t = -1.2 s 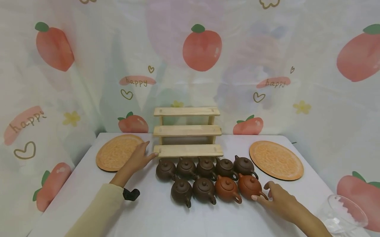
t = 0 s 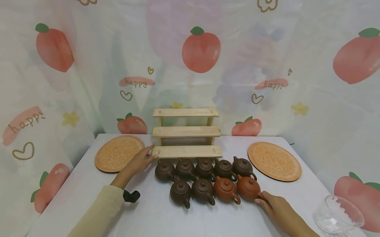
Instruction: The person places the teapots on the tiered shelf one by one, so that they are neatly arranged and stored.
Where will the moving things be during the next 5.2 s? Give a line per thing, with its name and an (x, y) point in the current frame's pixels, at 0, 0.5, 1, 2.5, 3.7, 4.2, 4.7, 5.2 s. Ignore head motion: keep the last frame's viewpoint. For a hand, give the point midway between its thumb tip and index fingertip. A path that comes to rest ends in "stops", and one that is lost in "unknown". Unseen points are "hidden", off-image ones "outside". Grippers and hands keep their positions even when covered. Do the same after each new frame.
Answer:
red clay teapot: (248, 188) (248, 188) (249, 187) (228, 120) (209, 107) stops
right hand: (263, 201) (264, 202) (266, 200) (242, 132) (222, 114) (222, 116) (237, 144) (252, 169)

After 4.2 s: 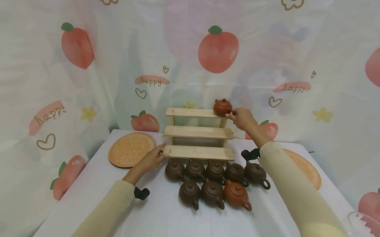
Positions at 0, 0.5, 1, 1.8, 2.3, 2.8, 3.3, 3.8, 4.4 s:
dark brown clay teapot: (255, 174) (255, 174) (255, 174) (255, 174) (255, 173) (255, 170) (252, 161) (243, 152) (226, 139)
right hand: (236, 118) (251, 148) (266, 175) (268, 186) (268, 184) (268, 182) (266, 175) (257, 165) (239, 149)

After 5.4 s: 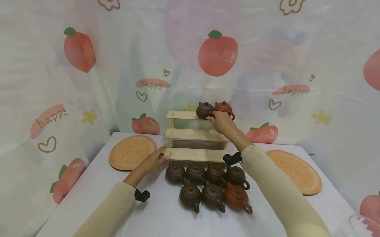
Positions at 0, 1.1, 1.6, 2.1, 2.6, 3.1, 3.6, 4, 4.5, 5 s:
dark brown clay teapot: (235, 175) (235, 175) (235, 175) (235, 175) (236, 176) (236, 176) (237, 176) (237, 175) (237, 170) (227, 157)
right hand: (217, 117) (216, 123) (236, 160) (253, 186) (250, 186) (250, 187) (250, 187) (251, 187) (251, 182) (240, 168)

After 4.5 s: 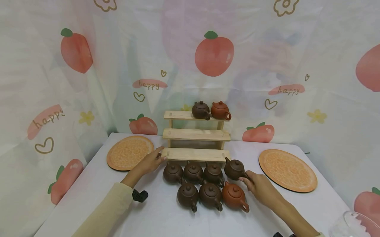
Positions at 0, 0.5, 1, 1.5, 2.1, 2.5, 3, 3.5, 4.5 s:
dark brown clay teapot: (234, 169) (224, 156) (207, 143) (190, 125) (182, 112) stops
right hand: (248, 180) (237, 167) (221, 153) (204, 135) (192, 120) (192, 115) (190, 115) (192, 123) (232, 167)

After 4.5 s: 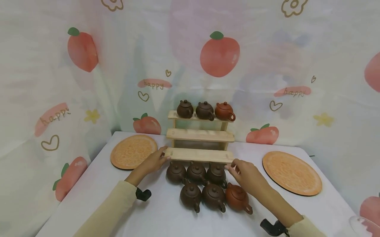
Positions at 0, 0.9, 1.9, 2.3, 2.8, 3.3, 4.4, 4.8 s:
red clay teapot: (236, 197) (237, 198) (240, 193) (241, 192) (243, 178) (240, 151) (226, 131) (226, 131)
right hand: (235, 168) (249, 209) (255, 206) (255, 205) (258, 192) (254, 165) (239, 140) (238, 140)

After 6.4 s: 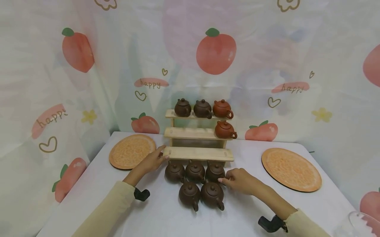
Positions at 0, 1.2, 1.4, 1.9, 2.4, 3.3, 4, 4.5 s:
dark brown clay teapot: (215, 172) (218, 173) (219, 173) (219, 173) (217, 162) (205, 133) (203, 128) (202, 128)
right hand: (229, 183) (234, 184) (234, 185) (234, 184) (231, 174) (218, 145) (215, 138) (214, 138)

